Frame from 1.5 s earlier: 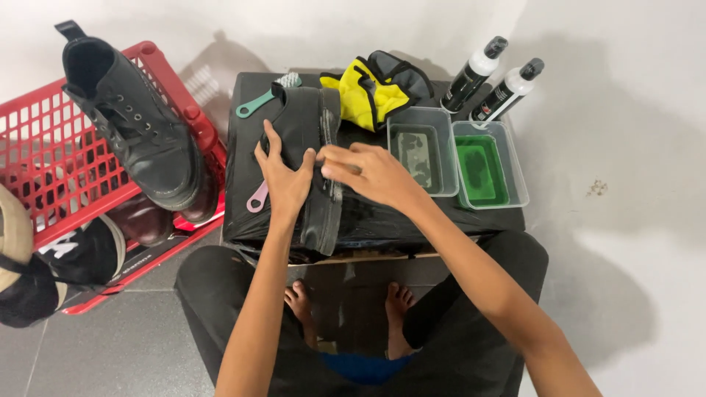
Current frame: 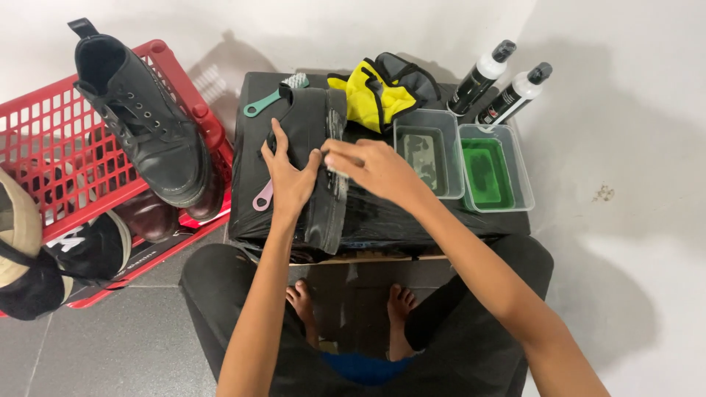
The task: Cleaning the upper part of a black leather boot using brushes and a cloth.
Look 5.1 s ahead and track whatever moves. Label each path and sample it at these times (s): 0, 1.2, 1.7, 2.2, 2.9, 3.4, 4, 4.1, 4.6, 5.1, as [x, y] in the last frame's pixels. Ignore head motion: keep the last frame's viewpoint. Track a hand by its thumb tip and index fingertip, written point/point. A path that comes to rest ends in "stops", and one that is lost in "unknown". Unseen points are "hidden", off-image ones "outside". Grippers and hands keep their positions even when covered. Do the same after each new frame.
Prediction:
small wooden scrub brush: [342, 162] [339, 170] [344, 139] [349, 154] [342, 113] [350, 161] [343, 120] [344, 135] [346, 143] [341, 125]
right hand: [331, 159]/[317, 139] [329, 171]/[315, 151] [330, 135]/[321, 108] [348, 166]/[347, 147] [336, 126]/[336, 98] [351, 169]/[337, 143] [338, 134]/[338, 108] [332, 155]/[343, 139] [339, 158]/[350, 143] [332, 141]/[341, 123]

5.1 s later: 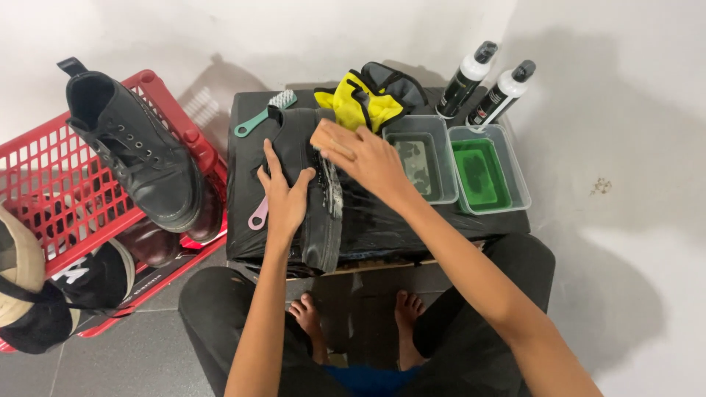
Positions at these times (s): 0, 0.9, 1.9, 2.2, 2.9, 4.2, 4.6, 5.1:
small wooden scrub brush: [329, 139] [331, 128] [331, 152] [329, 142] [331, 153] [331, 154] [334, 151] [334, 165]
left hand: [311, 169]/[263, 140] [310, 168]/[263, 140] [311, 167]/[265, 140] [309, 167]/[263, 140] [310, 169]/[263, 141] [310, 171]/[261, 143] [305, 170]/[261, 139] [318, 181]/[296, 145]
right hand: [320, 156]/[329, 137] [323, 136]/[328, 111] [331, 157]/[330, 136] [322, 155]/[324, 121] [326, 161]/[326, 135] [324, 171]/[330, 159] [323, 160]/[324, 145] [328, 169]/[318, 146]

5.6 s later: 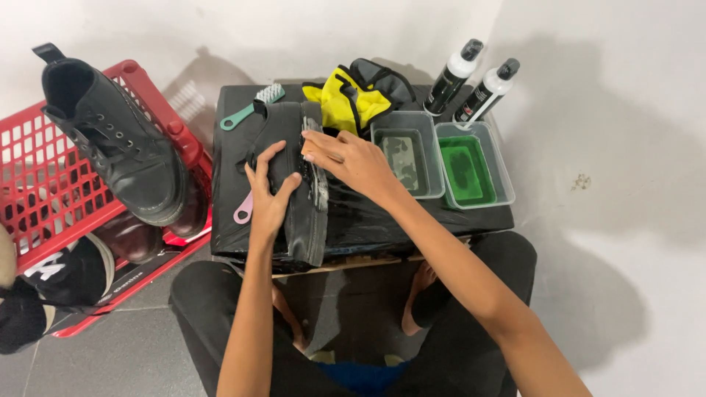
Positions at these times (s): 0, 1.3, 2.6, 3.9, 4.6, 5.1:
small wooden scrub brush: [320, 150] [309, 138] [307, 161] [322, 186] [318, 160] [319, 173]
left hand: [301, 175]/[282, 140] [292, 168]/[275, 138] [292, 169]/[268, 134] stops
right hand: [309, 157]/[306, 133] [297, 146]/[298, 120] [293, 172]/[296, 149] [311, 194]/[298, 164] [307, 168]/[298, 139] [310, 180]/[297, 152]

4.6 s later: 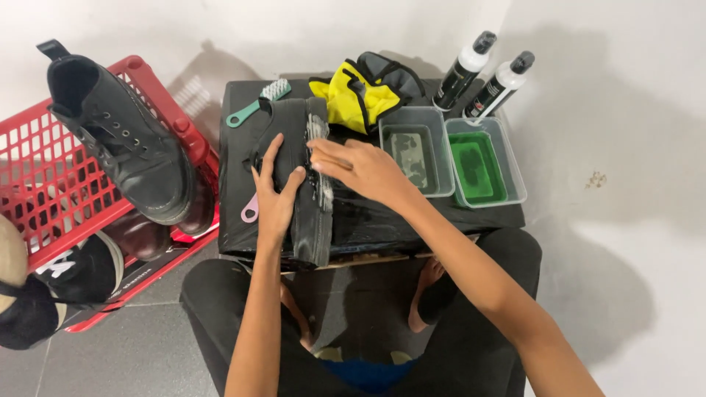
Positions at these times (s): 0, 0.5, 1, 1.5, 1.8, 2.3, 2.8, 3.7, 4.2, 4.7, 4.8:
small wooden scrub brush: [328, 159] [329, 173] [321, 141] [333, 179] [333, 168] [330, 151] [329, 184] [327, 189] [319, 146] [333, 169] [334, 179]
right hand: [317, 167]/[308, 138] [320, 180]/[307, 151] [310, 149]/[306, 120] [325, 185]/[312, 155] [323, 173]/[309, 150] [321, 156]/[307, 137] [319, 191]/[303, 166] [321, 200]/[314, 180] [309, 153]/[301, 131] [323, 171]/[310, 150] [323, 182]/[310, 161]

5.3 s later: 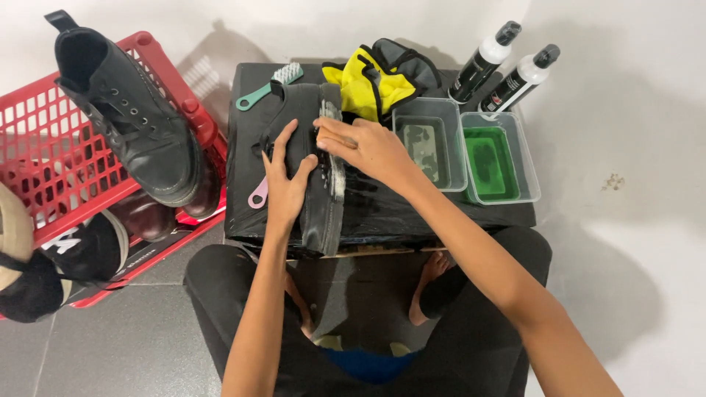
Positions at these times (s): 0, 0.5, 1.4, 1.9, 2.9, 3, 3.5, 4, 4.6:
small wooden scrub brush: [334, 137] [340, 158] [333, 124] [341, 176] [333, 148] [338, 158] [334, 139] [333, 141] [341, 144]
right hand: [322, 142]/[319, 118] [325, 170]/[329, 144] [316, 141]/[327, 123] [341, 170]/[324, 159] [325, 153]/[318, 135] [332, 163]/[322, 147] [328, 142]/[315, 119] [323, 145]/[313, 124] [330, 150]/[321, 119]

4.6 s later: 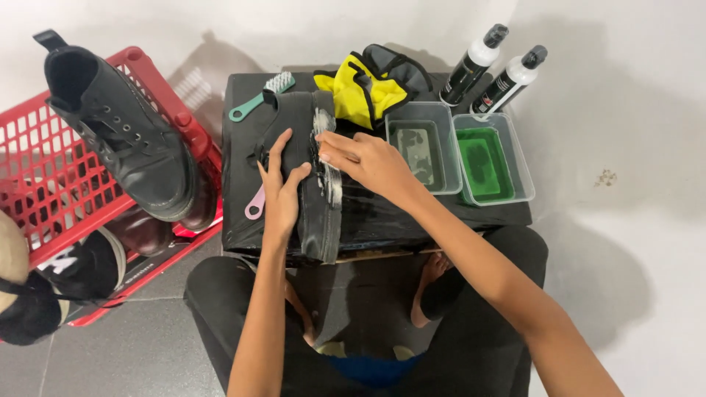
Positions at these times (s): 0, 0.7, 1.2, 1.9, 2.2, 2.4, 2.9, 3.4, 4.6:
small wooden scrub brush: [335, 152] [336, 169] [328, 135] [340, 174] [329, 136] [328, 117] [341, 176] [329, 129] [337, 161]
right hand: [325, 158]/[315, 128] [325, 178]/[322, 154] [317, 137]/[320, 118] [331, 179]/[320, 151] [312, 144]/[322, 126] [314, 119]/[329, 101] [335, 182]/[320, 154] [310, 138]/[318, 113] [326, 172]/[317, 146]

